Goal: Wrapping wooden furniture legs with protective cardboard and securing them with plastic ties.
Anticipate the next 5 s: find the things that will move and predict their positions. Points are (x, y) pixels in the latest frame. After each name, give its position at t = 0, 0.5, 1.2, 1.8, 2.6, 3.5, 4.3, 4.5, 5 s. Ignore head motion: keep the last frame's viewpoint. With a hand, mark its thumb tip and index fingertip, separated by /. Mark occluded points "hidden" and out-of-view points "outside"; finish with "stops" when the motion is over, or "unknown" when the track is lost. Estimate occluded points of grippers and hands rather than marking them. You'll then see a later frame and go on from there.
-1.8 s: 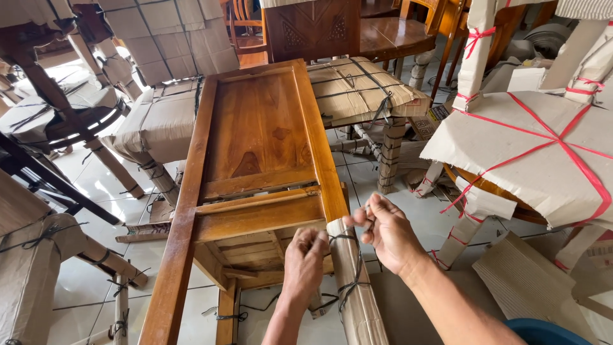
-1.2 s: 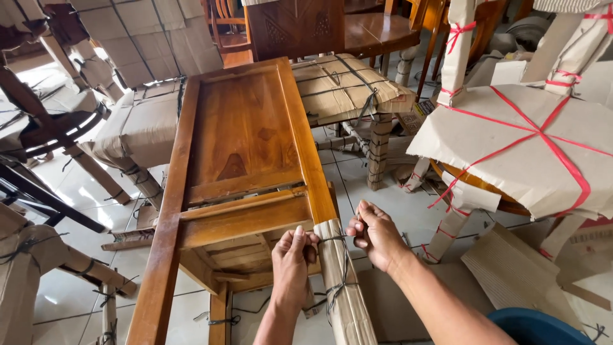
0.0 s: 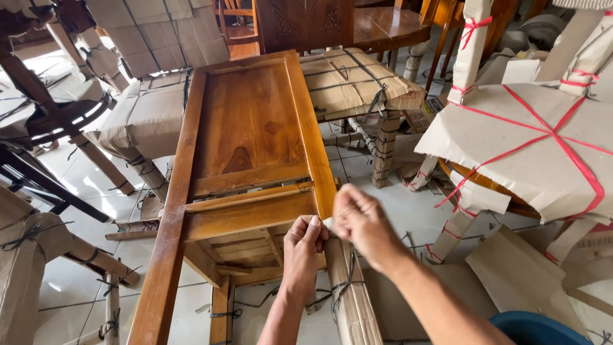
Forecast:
black plastic tie: (332, 233) (340, 226) (330, 215) (339, 224) (331, 219) (336, 221) (332, 231) (332, 231) (337, 234)
left hand: (315, 219)/(323, 227) (327, 228)/(331, 219) (331, 231)/(332, 235) (323, 227)/(315, 213) (333, 222)/(338, 231) (329, 233)/(313, 213) (326, 236)/(319, 228) (326, 236)/(328, 231) (327, 238)/(324, 243)
right hand: (335, 198)/(342, 220) (357, 190)/(353, 210) (339, 217)/(331, 208) (339, 224)/(344, 227) (341, 227)/(338, 217) (337, 226)/(340, 219) (336, 229)/(335, 231) (336, 226)/(335, 230) (342, 226)/(344, 230)

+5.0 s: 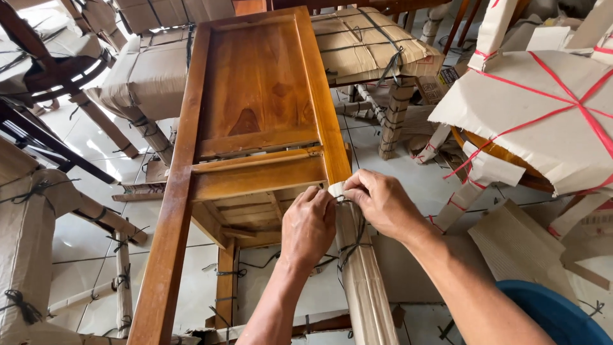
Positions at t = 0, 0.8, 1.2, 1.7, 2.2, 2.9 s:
left hand: (333, 203)/(329, 208) (322, 207)/(326, 209) (320, 186)/(325, 194) (280, 195)/(281, 196) (194, 229)/(188, 228) outside
right hand: (348, 191)/(350, 196) (362, 191)/(367, 205) (360, 171)/(360, 186) (348, 184)/(357, 152) (321, 279)/(321, 245) (346, 276)/(343, 271)

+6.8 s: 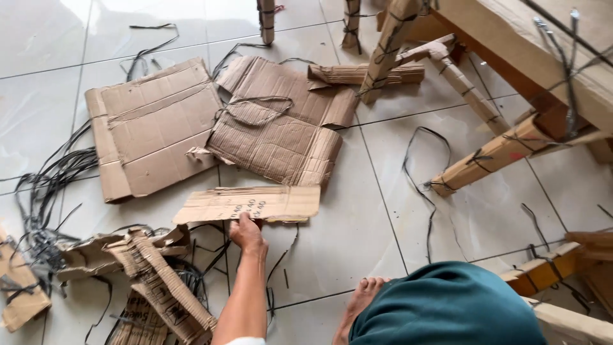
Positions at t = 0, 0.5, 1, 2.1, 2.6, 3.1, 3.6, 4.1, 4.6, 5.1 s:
long cardboard strip: (251, 204) (356, 104) outside outside outside outside outside outside outside outside
left hand: (244, 215)/(242, 213) (343, 178)/(352, 180) outside outside outside outside outside outside outside outside

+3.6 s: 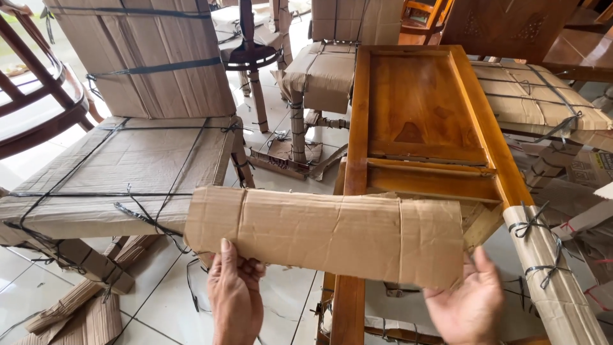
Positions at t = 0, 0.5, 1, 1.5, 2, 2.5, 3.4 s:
long cardboard strip: (326, 235) (300, 260) (344, 257) (346, 252) (350, 255) (349, 264) (349, 258)
left hand: (224, 245)/(240, 254) (281, 247)/(282, 232) (339, 280)/(315, 247) (338, 282)/(307, 246) (348, 280)/(336, 257) (358, 278)/(358, 279) (365, 268)/(343, 257)
right hand: (478, 251)/(450, 247) (374, 317)/(370, 319) (371, 331)/(364, 328) (351, 312)/(372, 268) (351, 306)/(367, 263) (368, 305)/(365, 275) (361, 302)/(352, 275)

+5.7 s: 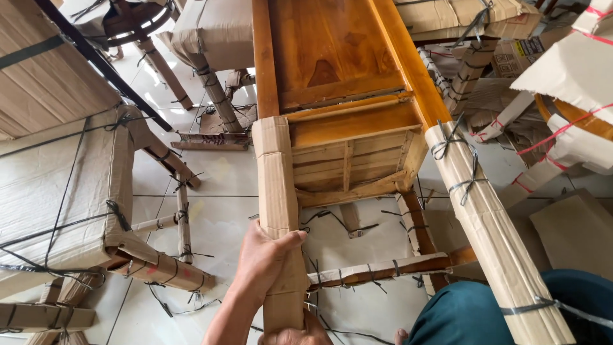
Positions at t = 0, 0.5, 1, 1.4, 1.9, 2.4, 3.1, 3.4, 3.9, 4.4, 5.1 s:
long cardboard strip: (279, 222) (281, 226) (277, 239) (287, 238) (289, 236) (285, 233) (288, 233) (284, 228) (287, 226) (283, 229) (281, 231)
blue plastic basin of ties: (579, 292) (579, 292) (579, 292) (579, 292) (569, 341) outside (368, 304) stops
left hand: (299, 237)/(288, 230) (284, 240)/(300, 234) (284, 235)/(296, 232) (292, 235)/(302, 231) (294, 235)/(303, 230) (291, 235)/(298, 231) (291, 230)/(300, 224) (290, 226)/(299, 225) (296, 232)/(302, 230) (291, 233)/(299, 230) (289, 231)/(298, 229)
right hand: (275, 333)/(287, 303) (283, 332)/(270, 309) (405, 337)/(404, 320) outside outside outside (382, 343)/(379, 325) outside (385, 296)/(379, 287) (376, 294)/(376, 294) (393, 276)/(385, 278)

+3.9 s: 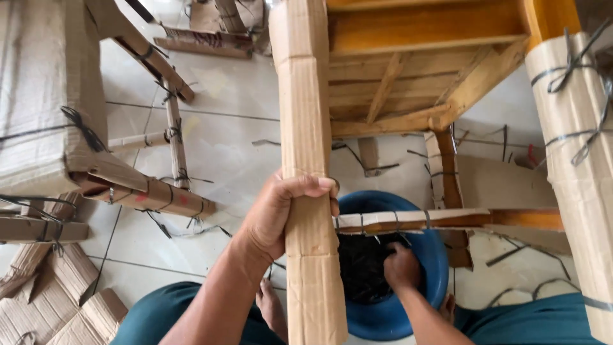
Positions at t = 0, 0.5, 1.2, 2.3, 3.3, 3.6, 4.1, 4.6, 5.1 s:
long cardboard strip: (308, 177) (302, 182) (301, 184) (280, 172) (292, 155) (295, 158) (296, 155) (302, 147) (298, 121)
black plastic tie: hidden hidden (430, 244) (265, 154) (298, 154) (297, 153) (296, 151) (304, 145) (329, 152)
left hand: (321, 188)/(329, 185) (315, 189)/(324, 184) (312, 186)/(324, 184) (236, 147)/(286, 157) (283, 160)/(300, 163) (291, 155)/(302, 169) (291, 155)/(304, 171) (284, 160)/(301, 177) (319, 187)/(324, 165)
right hand: (395, 256)/(388, 245) (385, 253)/(386, 253) (432, 254)/(419, 253) (283, 159)/(276, 146) (351, 175)/(341, 159) (314, 175)/(302, 146) (302, 175)/(293, 173) (317, 165)/(306, 162) (325, 166)/(309, 158)

